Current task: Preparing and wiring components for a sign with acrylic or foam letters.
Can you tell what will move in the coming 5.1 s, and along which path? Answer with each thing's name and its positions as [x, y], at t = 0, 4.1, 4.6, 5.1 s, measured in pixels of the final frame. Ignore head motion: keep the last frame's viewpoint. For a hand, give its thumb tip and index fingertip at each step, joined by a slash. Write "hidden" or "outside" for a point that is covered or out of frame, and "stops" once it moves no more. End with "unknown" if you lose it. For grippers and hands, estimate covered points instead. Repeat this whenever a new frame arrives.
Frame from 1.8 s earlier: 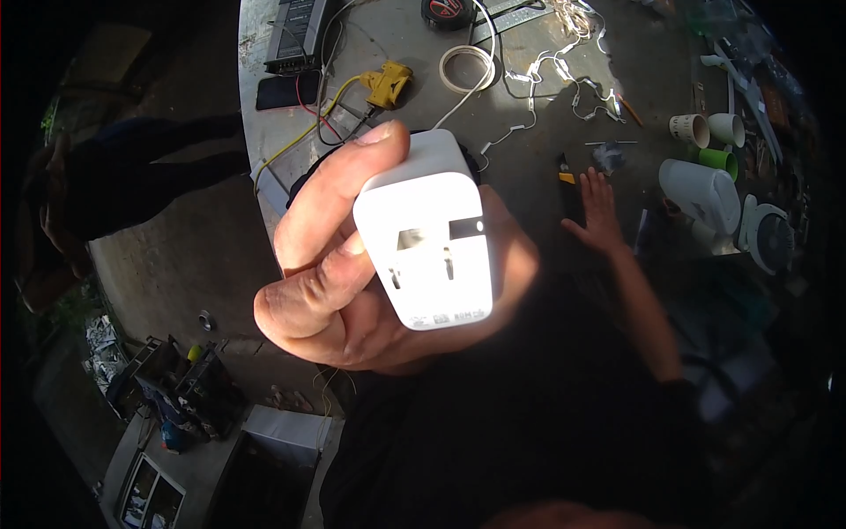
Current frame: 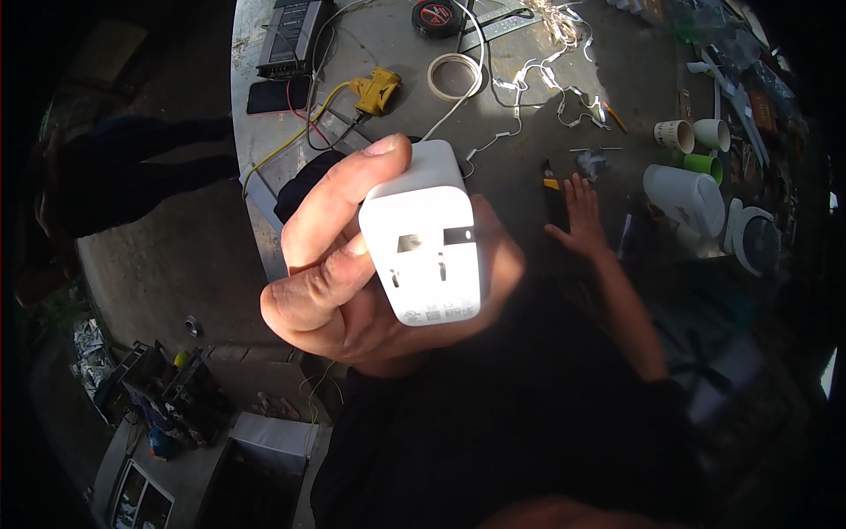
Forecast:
white USB wall charger with cable: [422, 234] hidden hidden [411, 219]

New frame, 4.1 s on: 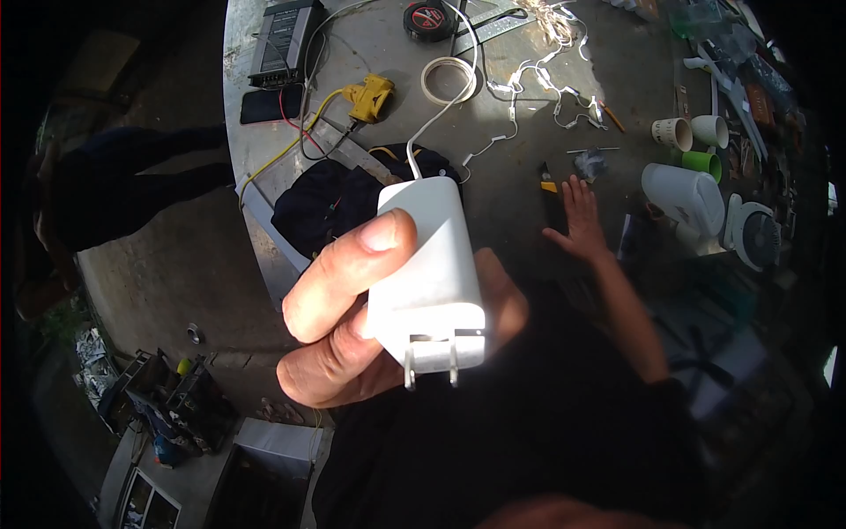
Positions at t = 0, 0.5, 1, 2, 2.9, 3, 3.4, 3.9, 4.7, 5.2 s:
white USB wall charger with cable: hidden hidden [404, 247] [420, 255] [403, 237] [388, 228] [346, 197] [348, 193] [363, 161] [294, 164]

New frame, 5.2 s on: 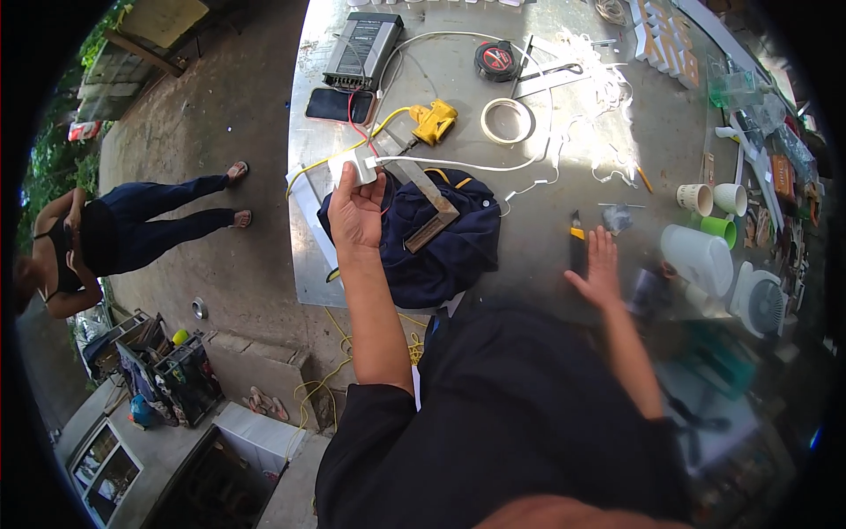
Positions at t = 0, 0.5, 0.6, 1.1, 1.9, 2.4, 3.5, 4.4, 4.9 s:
left hand: [347, 165]/[355, 157] [358, 156]/[334, 159] [358, 157]/[334, 161] [362, 169]/[335, 181] [496, 279]/[488, 278] [516, 295]/[508, 281] [502, 297]/[492, 270] [511, 297]/[494, 272] [513, 298]/[495, 273]

